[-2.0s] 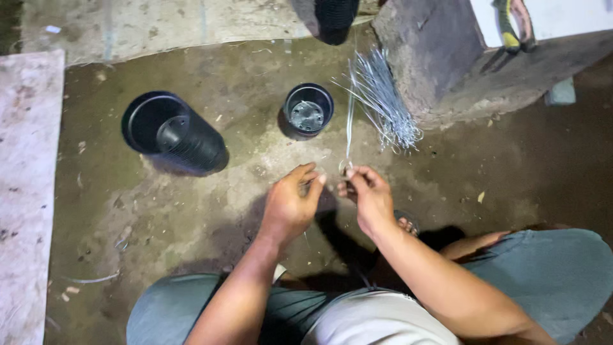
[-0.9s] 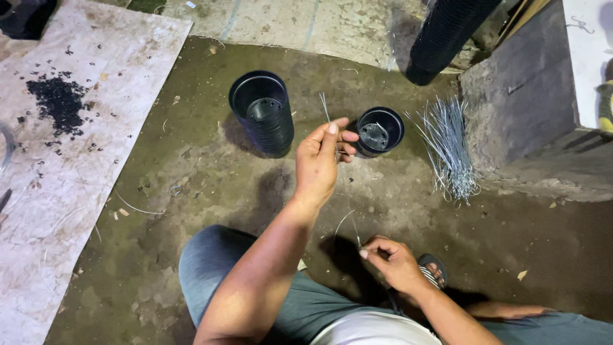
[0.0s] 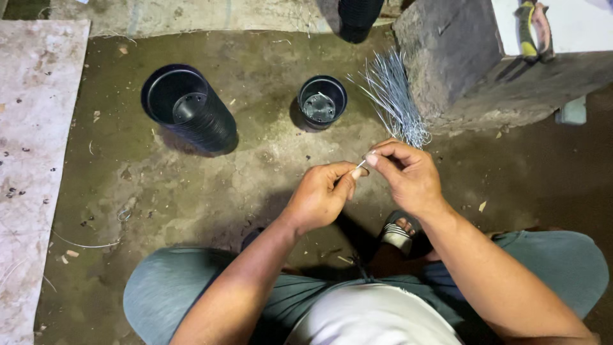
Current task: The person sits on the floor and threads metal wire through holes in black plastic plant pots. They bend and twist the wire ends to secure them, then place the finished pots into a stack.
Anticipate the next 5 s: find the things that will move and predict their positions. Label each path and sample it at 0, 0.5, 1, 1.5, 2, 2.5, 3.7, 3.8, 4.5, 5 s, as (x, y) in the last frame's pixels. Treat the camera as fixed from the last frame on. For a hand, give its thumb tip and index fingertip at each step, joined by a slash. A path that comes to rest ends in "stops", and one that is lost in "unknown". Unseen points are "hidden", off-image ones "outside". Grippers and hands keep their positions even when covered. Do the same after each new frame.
three-strand wire hanger with hook: (358, 167) (359, 169) (357, 169) (340, 190) (341, 192) (355, 177) (338, 158) (336, 159) (340, 168) (338, 168)
left hand: (355, 177)/(362, 179) (356, 176)/(362, 178) (354, 175)/(359, 173) (360, 186)/(362, 180) (359, 192)/(362, 185) (353, 180)/(358, 173) (332, 157)/(326, 145) (333, 155)/(327, 141) (338, 163)/(339, 153) (331, 159)/(334, 149)
right hand: (371, 159)/(369, 158) (370, 163)/(369, 162) (373, 166)/(368, 159) (375, 183)/(369, 175) (372, 187)/(369, 182) (357, 176)/(363, 173) (359, 169)/(355, 168) (355, 175)/(351, 173) (351, 177)/(349, 180) (352, 178)/(347, 180)

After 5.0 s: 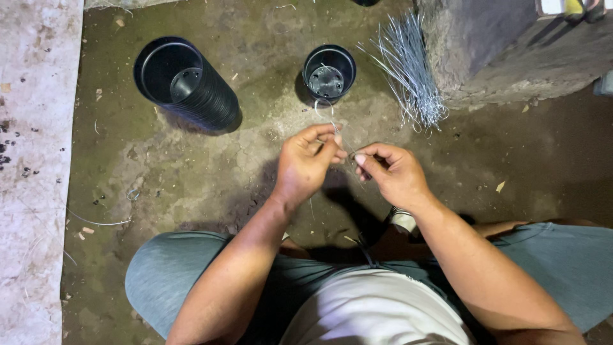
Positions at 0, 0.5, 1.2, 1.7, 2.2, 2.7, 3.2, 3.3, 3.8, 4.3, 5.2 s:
three-strand wire hanger with hook: (345, 149) (312, 128) (324, 113) (313, 116) (334, 138) (350, 137) (352, 146) (360, 150) (369, 150) (370, 146) (359, 145)
left hand: (337, 140)/(341, 129) (281, 106)/(280, 90) (327, 125)/(330, 120) (313, 120)/(318, 110) (324, 125)/(328, 112) (344, 146)/(349, 136) (351, 157)/(354, 144) (358, 163)/(362, 145) (360, 155)/(372, 160) (362, 158)/(361, 156) (360, 157)/(357, 142)
right hand: (360, 160)/(355, 162) (353, 176)/(346, 174) (365, 164)/(365, 169) (360, 182)/(361, 187) (364, 178)/(357, 179) (370, 152)/(367, 158) (375, 146)/(367, 140) (376, 140)/(368, 134) (388, 131)/(373, 138) (385, 136)/(374, 140) (371, 148)/(368, 138)

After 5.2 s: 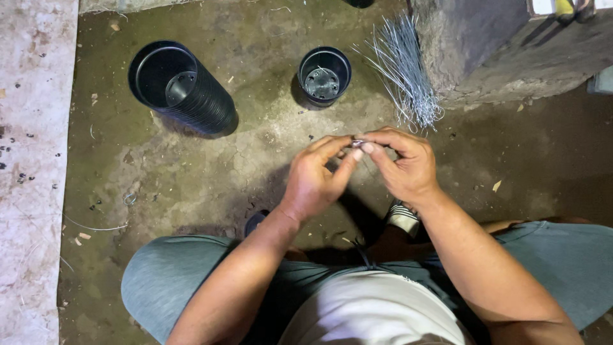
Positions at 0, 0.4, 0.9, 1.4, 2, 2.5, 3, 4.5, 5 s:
three-strand wire hanger with hook: (355, 144) (331, 133) (307, 130) (292, 128) (315, 129) (305, 121) (297, 96) (277, 48) (269, 45)
black plastic plant pot: (167, 78) (167, 78) (167, 78) (167, 78) (167, 78) (167, 78) (163, 77) (340, 170) (336, 170)
left hand: (356, 156)/(353, 141) (317, 120)/(327, 123) (280, 102)/(295, 104) (252, 88)/(262, 83) (295, 98)/(299, 89) (292, 84)/(292, 78) (195, 89)/(192, 86) (332, 170)/(337, 157) (336, 173)/(339, 158)
right hand: (368, 147)/(364, 137) (356, 151)/(352, 140) (349, 174)/(347, 167) (350, 194)/(353, 182) (369, 183)/(358, 174) (359, 188)/(353, 185) (364, 179)/(356, 173) (355, 165)/(354, 155) (352, 166)/(351, 155)

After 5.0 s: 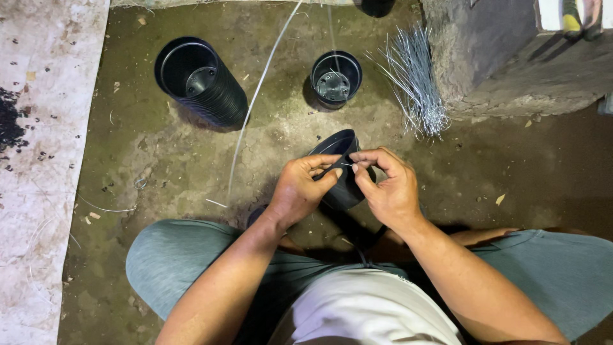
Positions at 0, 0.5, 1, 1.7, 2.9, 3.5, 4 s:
three-strand wire hanger with hook: (283, 43) (257, 67) (262, 55) (277, 52) (298, 93) (523, 215) (364, 185)
black plastic plant pot: (340, 171) (324, 167) (329, 176) (345, 192) (343, 168) (344, 173) (352, 185)
left hand: (339, 174)/(344, 160) (341, 173)/(342, 160) (346, 171)/(341, 164) (347, 172)/(345, 167) (355, 190)/(355, 183) (356, 191)/(350, 182) (358, 194)/(355, 188)
right hand: (356, 168)/(356, 157) (354, 172)/(352, 160) (348, 175)/(348, 152) (389, 237)/(395, 213) (363, 188)/(367, 178) (365, 195)/(366, 184) (365, 196)/(368, 185)

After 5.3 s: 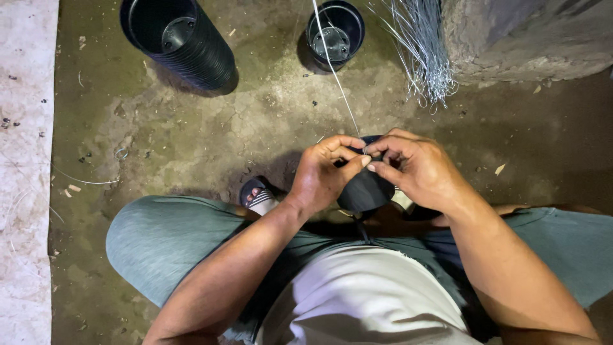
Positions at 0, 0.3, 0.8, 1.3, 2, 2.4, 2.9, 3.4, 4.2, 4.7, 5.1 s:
three-strand wire hanger with hook: (333, 67) (302, 70) (315, 74) (322, 80) (328, 54) (351, 71) (353, 64) (350, 49) (334, 38) (324, 35) (331, 35)
black plastic plant pot: (364, 177) (365, 176) (357, 177) (348, 177) (349, 178) (343, 172) (342, 165) (344, 171) (326, 174) (320, 179) (316, 171)
left hand: (366, 161)/(365, 149) (364, 159)/(363, 155) (357, 153)/(356, 154) (362, 158)/(357, 155) (363, 157)/(360, 153) (364, 157)/(361, 153) (353, 149)/(351, 146) (339, 139)/(343, 138) (304, 112)/(315, 117) (276, 101)/(290, 115) (269, 94)/(284, 110)
right hand: (373, 170)/(370, 152) (372, 169)/(371, 159) (368, 168)/(368, 163) (361, 170)/(368, 164) (366, 180)/(364, 170) (360, 177)/(363, 169) (396, 121)/(436, 93) (400, 119)/(397, 110) (390, 133)/(396, 130) (402, 127)/(401, 122) (391, 142)/(385, 135)

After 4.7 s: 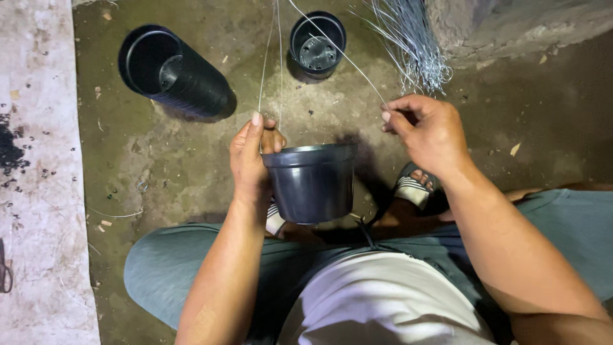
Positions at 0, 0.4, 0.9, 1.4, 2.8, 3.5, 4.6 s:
three-strand wire hanger with hook: (287, 43) (291, 43) (291, 42) (292, 41) (298, 45) (343, 71) (324, 66)
black plastic plant pot: (311, 182) (306, 175) (307, 176) (308, 176) (312, 178) (342, 129) (342, 147)
left hand: (254, 116)/(272, 126) (247, 111)/(266, 122) (249, 110)/(267, 120) (251, 109)/(268, 119) (259, 113)/(274, 126) (347, 160)/(347, 145) (350, 159)/(346, 153)
right hand: (386, 116)/(385, 111) (371, 136)/(364, 130) (369, 138)/(360, 131) (369, 139)/(361, 132) (356, 155)/(354, 143) (357, 156)/(365, 144) (360, 163)/(360, 149)

